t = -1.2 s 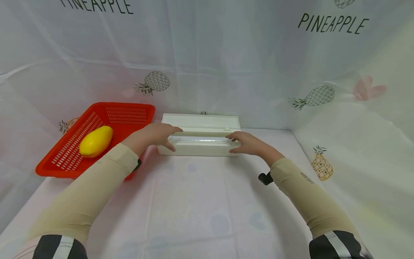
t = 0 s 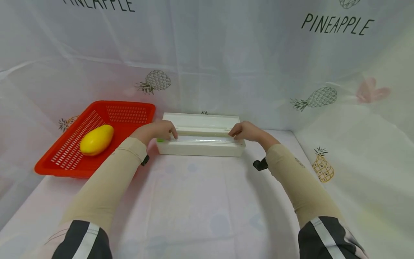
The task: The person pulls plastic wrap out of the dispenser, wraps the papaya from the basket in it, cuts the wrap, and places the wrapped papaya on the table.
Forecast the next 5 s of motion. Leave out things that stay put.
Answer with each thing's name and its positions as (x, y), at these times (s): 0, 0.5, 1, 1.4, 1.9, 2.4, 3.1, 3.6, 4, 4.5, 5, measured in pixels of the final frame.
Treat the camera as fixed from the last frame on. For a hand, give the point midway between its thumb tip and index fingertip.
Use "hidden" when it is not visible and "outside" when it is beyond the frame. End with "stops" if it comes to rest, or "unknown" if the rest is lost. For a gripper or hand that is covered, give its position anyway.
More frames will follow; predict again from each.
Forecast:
clear plastic wrap sheet: (202, 140) (202, 139) (201, 139) (202, 138) (202, 134) (202, 130) (202, 126) (202, 122) (204, 119) (205, 114) (206, 111)
left hand: (172, 139) (172, 136) (174, 135) (174, 132) (174, 126) (174, 120) (171, 115) (171, 107) (171, 99) (171, 91) (171, 82)
right hand: (234, 137) (232, 136) (232, 140) (232, 137) (235, 132) (238, 125) (240, 116) (243, 108) (246, 102) (250, 93) (253, 84)

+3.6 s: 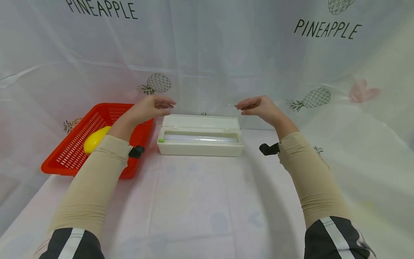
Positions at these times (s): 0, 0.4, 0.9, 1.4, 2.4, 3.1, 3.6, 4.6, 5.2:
clear plastic wrap sheet: (202, 122) (203, 119) (204, 114) (205, 111) (205, 116) (204, 134) (203, 156) (201, 180) (200, 186)
left hand: (171, 108) (172, 100) (172, 92) (172, 84) (166, 98) (152, 126) (149, 175) (157, 222) (160, 231)
right hand: (241, 109) (244, 103) (247, 94) (250, 86) (260, 97) (268, 133) (271, 159) (254, 207) (245, 218)

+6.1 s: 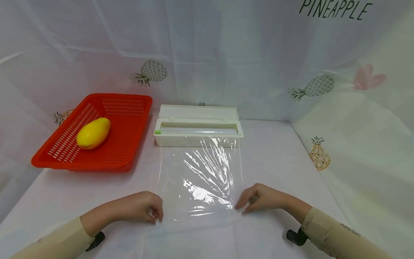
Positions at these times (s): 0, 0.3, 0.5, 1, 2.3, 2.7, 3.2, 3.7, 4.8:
yellow papaya: (94, 133) (94, 133) (94, 133) (94, 133) (96, 133) (103, 121) (141, 107) (172, 124) (200, 153)
left hand: (157, 226) (156, 215) (149, 192) (114, 140) (98, 135) (106, 126) (138, 113) (170, 134) (189, 151)
right hand: (245, 215) (244, 206) (243, 193) (231, 183) (206, 173) (205, 169) (201, 161) (209, 145) (217, 155)

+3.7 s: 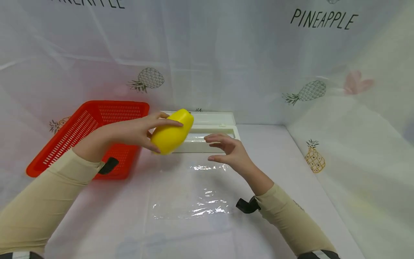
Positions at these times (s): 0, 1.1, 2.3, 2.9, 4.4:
yellow papaya: (172, 132) (202, 160) (200, 171) (196, 164) (196, 164)
left hand: (169, 141) (187, 157) (183, 168) (168, 208) (154, 219)
right hand: (207, 151) (215, 160) (213, 170) (230, 199) (241, 211)

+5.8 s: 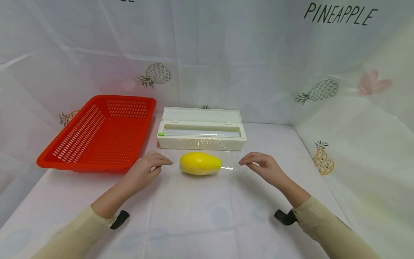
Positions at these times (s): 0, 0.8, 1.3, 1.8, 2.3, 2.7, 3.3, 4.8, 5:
left hand: (166, 166) (174, 145) (176, 143) (175, 147) (176, 154) (175, 157) (177, 159) (200, 160) (199, 160)
right hand: (245, 166) (239, 151) (235, 149) (232, 156) (230, 165) (231, 168) (227, 156) (205, 159) (204, 159)

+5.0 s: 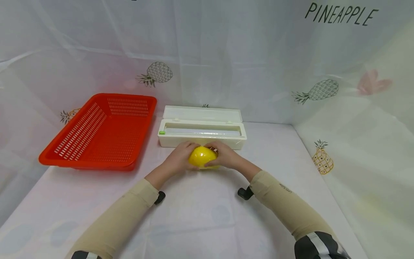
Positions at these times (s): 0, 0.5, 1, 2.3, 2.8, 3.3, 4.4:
left hand: (200, 159) (200, 158) (201, 157) (202, 155) (200, 156) (198, 156) (197, 151)

